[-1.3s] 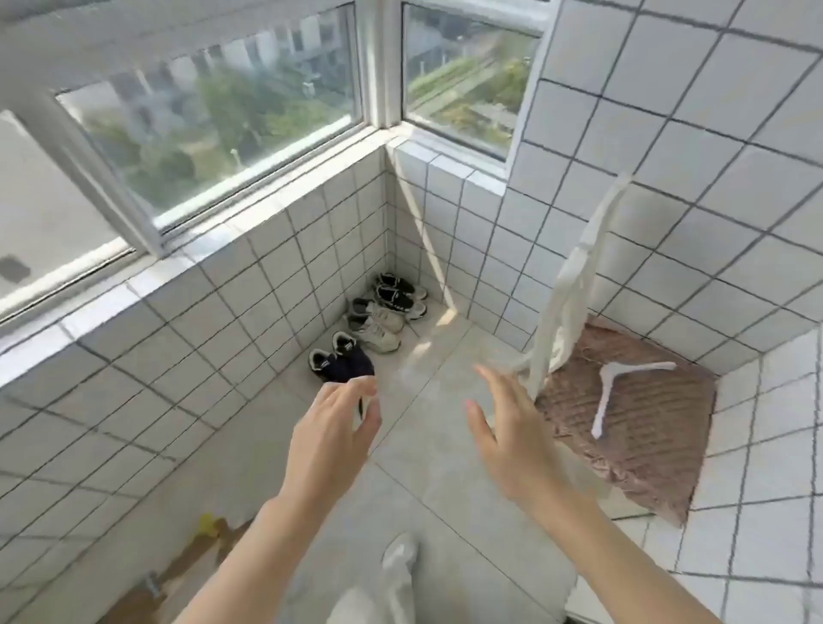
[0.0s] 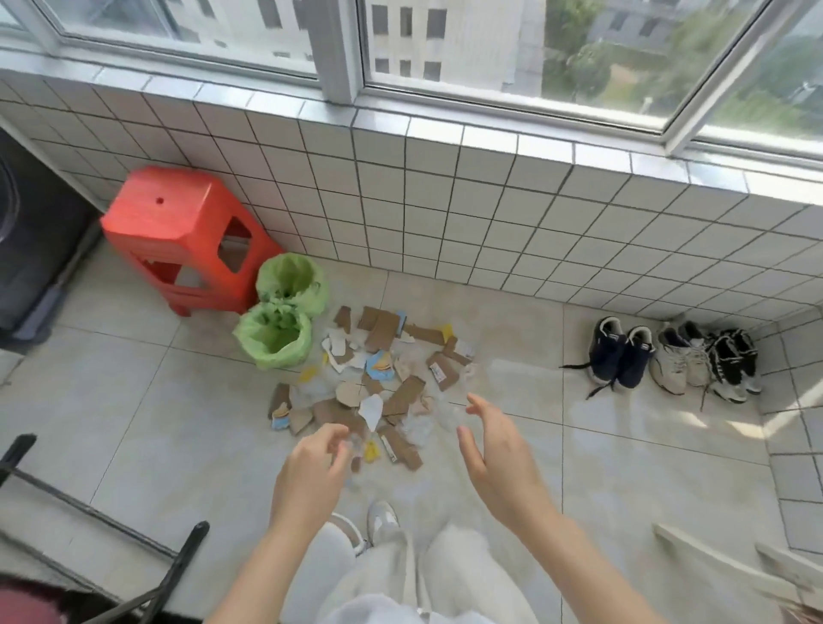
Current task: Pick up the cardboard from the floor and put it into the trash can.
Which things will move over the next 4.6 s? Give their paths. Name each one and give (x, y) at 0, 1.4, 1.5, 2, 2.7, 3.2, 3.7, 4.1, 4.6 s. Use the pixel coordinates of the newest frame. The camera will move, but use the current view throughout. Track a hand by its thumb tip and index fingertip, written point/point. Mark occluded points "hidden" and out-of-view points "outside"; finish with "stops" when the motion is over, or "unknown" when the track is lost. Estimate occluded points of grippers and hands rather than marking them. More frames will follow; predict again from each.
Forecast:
torn brown cardboard piece: (337, 414) (337, 414) (337, 414) (337, 414) (337, 412) (335, 406) (332, 392) (355, 391) (360, 394)
left hand: (341, 443)/(351, 434) (321, 377)/(324, 383) (320, 384)/(323, 387) (334, 394)/(336, 393) (330, 421)/(328, 403) (331, 408)/(328, 406) (332, 388)/(334, 390) (353, 387)/(350, 389) (358, 392)/(357, 388)
right hand: (463, 423)/(467, 389) (385, 372)/(388, 372) (381, 381)/(385, 380) (378, 398)/(381, 397) (389, 431)/(393, 413) (386, 416)/(392, 406) (399, 402)/(402, 406) (403, 400)/(414, 401) (402, 402)/(410, 397)

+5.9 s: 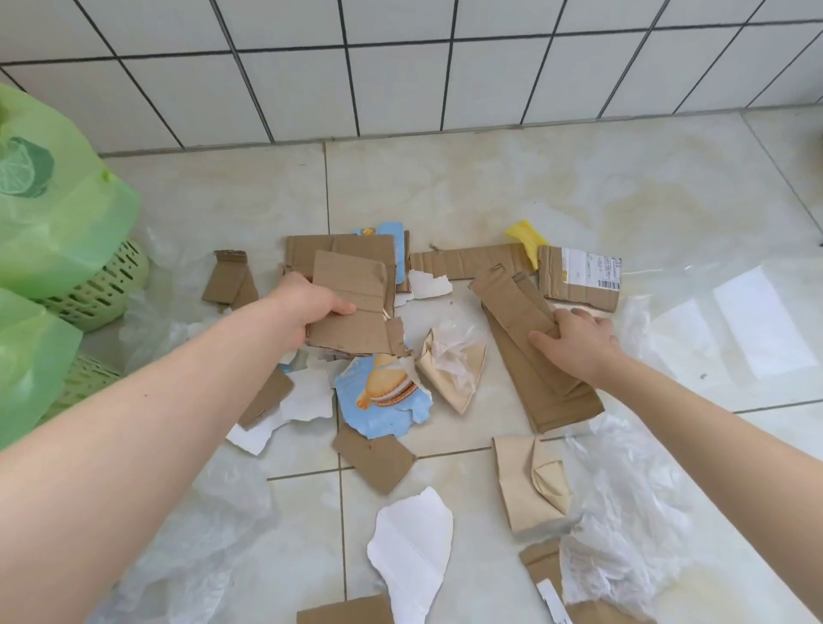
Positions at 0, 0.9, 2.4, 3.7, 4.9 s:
torn brown cardboard piece: (351, 302) (303, 348) outside outside outside
long brown cardboard pieces: (534, 345) (515, 348) outside outside outside
rectangular cardboard piece: (366, 250) (330, 256) outside hidden hidden
left hand: (361, 313)/(332, 286) (306, 361)/(301, 336) outside outside outside
right hand: (532, 331)/(554, 329) (515, 329)/(521, 312) outside (196, 553)/(177, 552) outside

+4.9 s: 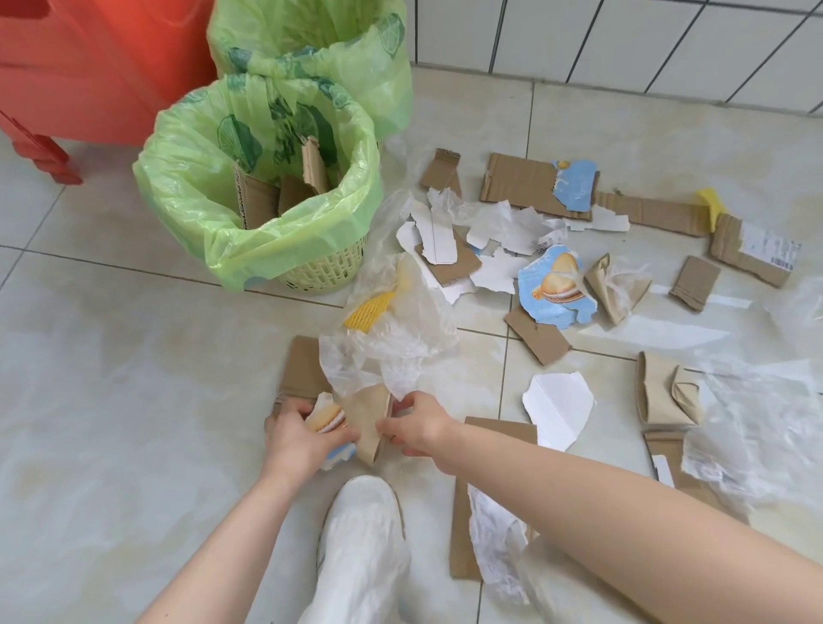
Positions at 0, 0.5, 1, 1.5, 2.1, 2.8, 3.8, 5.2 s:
small burger-print scrap: (331, 428) (305, 406) (316, 405) (315, 409) (513, 394) (550, 398) (575, 387) outside
plain cardboard strip: (302, 371) (302, 371) (310, 368) (293, 373) (504, 350) (542, 378) (571, 377) (112, 24)
tan folded paper: (368, 418) (426, 424) (504, 433) (534, 383) (671, 390) (681, 397) (662, 387) outside
cardboard with 4010 label: (489, 495) (489, 495) (490, 503) (502, 442) (598, 444) (630, 440) (631, 435) outside
white torn paper piece: (558, 408) (558, 408) (558, 408) (558, 408) (558, 408) (574, 411) (573, 423) (177, 113)
left hand: (364, 432)/(321, 412) (317, 402)/(307, 399) (329, 402)/(309, 404) (327, 399)/(317, 406) (519, 400)/(504, 387) (545, 405)/(527, 397) (551, 400)/(550, 392) (135, 87)/(99, 91)
right hand: (377, 423)/(390, 414) (446, 416)/(443, 409) (526, 442)/(529, 431) (546, 395)/(550, 380) (683, 415)/(667, 391) (710, 405)/(718, 403) (687, 389)/(691, 375) outside

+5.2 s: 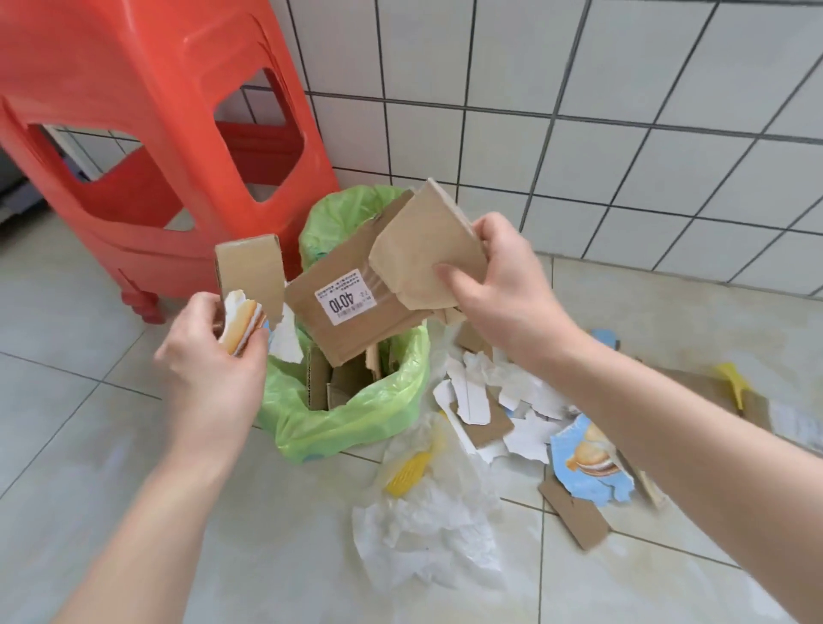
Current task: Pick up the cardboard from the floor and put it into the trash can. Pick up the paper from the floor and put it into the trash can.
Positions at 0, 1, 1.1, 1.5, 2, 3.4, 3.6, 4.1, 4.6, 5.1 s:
small burger-print scrap: (242, 322) (327, 334) (316, 339) (328, 345) (328, 345) hidden hidden hidden hidden hidden
plain cardboard strip: (251, 273) (336, 310) hidden hidden hidden hidden hidden hidden hidden hidden
tan folded paper: (427, 248) (362, 328) (361, 329) (367, 357) stops
cardboard with 4010 label: (354, 291) (355, 376) (347, 329) (355, 351) (355, 351) hidden hidden hidden hidden hidden
large blue burger-print scrap: (590, 461) (590, 461) (590, 461) (590, 461) (590, 461) (589, 455) (605, 459) (630, 524) (581, 539) (573, 550)
white paper and cardboard scraps: (473, 405) (473, 405) (473, 405) (473, 405) (473, 405) (484, 422) (493, 422) (512, 443) (521, 452) (516, 465)
small flat cardboard scrap: (575, 512) (575, 512) (575, 512) (575, 512) (575, 512) (575, 512) (575, 512) (575, 512) (561, 485) (559, 495)
left hand: (260, 323)/(236, 333) (336, 358)/(325, 339) (346, 370)/(334, 350) (357, 364)/(347, 331) (478, 408)/(489, 396) (477, 411)/(499, 386) (503, 409)/(496, 374) (518, 418)/(501, 402) (523, 447)/(527, 425) (511, 455)/(513, 440)
right hand: (443, 262)/(462, 250) (374, 339)/(382, 311) (364, 350)/(381, 301) (386, 337)/(397, 285) (536, 416)/(529, 399) (633, 489)/(605, 467) (627, 468)/(618, 463) (653, 478)/(631, 469) (580, 532)/(586, 487) (572, 532)/(575, 496)

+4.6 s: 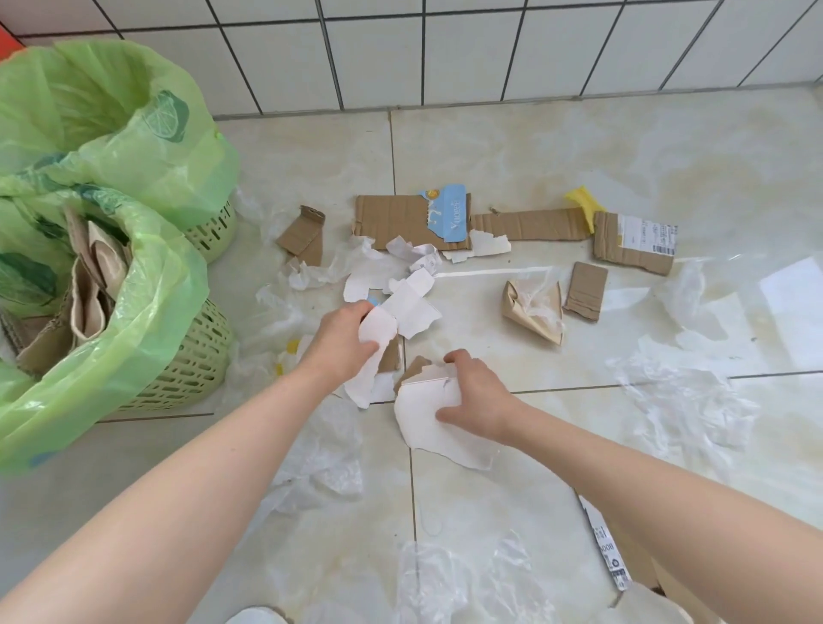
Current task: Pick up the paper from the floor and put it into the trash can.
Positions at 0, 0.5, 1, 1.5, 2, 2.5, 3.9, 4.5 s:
large blue burger-print scrap: (441, 417) (434, 430) (495, 370) (525, 361) (524, 349) (504, 346) outside (41, 318)
white paper and cardboard scraps: (373, 350) (369, 366) (352, 367) (362, 376) (370, 377) (384, 337) outside outside
small flat cardboard scrap: (414, 371) (413, 382) (492, 321) (525, 306) hidden hidden hidden hidden
crumpled tan paper: (534, 310) (534, 310) (534, 310) (532, 286) (511, 282) (491, 289) outside (66, 330)
left hand: (373, 344)/(374, 319) (363, 356)/(357, 341) (350, 368)/(345, 355) (352, 373)/(354, 356) (363, 374)/(365, 356) (382, 333)/(370, 320) outside outside
right hand: (439, 411)/(446, 362) (434, 413)/(435, 376) (499, 354)/(510, 346) (530, 338)/(534, 324) (516, 329)/(524, 306) (507, 322)/(520, 312) outside (25, 275)/(41, 269)

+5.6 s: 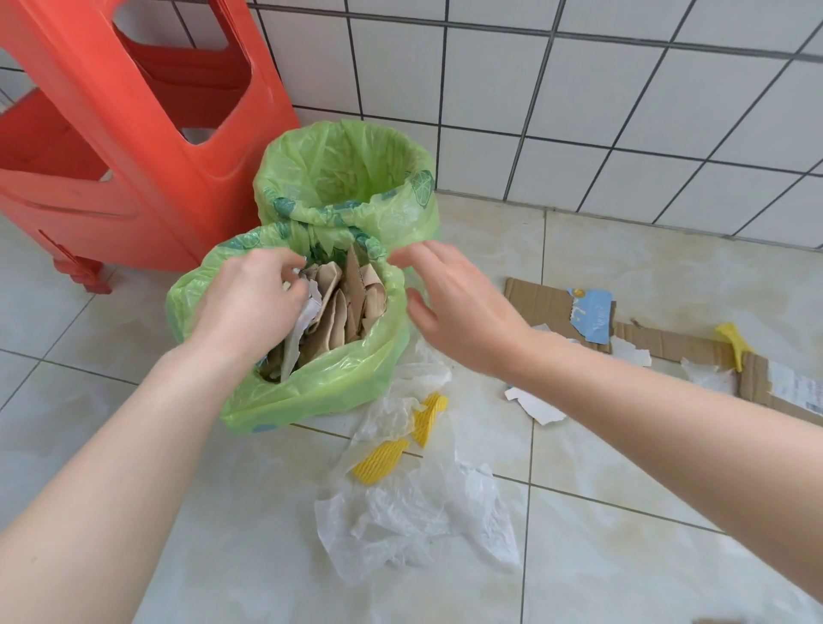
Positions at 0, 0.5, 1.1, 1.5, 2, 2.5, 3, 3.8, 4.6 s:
small folded cardboard scrap: (459, 298) (459, 298) (466, 292) (462, 292) (463, 310) (465, 302) (467, 310) (602, 319) (591, 344)
large rectangular cardboard sheet: (553, 313) (553, 313) (552, 308) (552, 313) (563, 297) (608, 243) (635, 309) (623, 420) (639, 435)
small blue printed scrap: (592, 315) (592, 315) (592, 315) (592, 315) (626, 324) (616, 314) (651, 329) (651, 329) (643, 312)
left hand: (299, 274)/(304, 258) (477, 292)/(484, 282) (463, 297)/(460, 293) (473, 314)/(458, 296) (461, 320)/(459, 306) (471, 306)/(465, 313) (463, 326)/(463, 327) (604, 341)/(599, 314) (567, 338)/(572, 332)
right hand: (415, 284)/(393, 256) (585, 321)/(568, 312) (559, 315)/(561, 296) (537, 334)/(555, 287) (575, 276)/(572, 274) (639, 227)/(636, 231) (646, 284)/(645, 284) (625, 403)/(615, 373) (646, 422)/(643, 397)

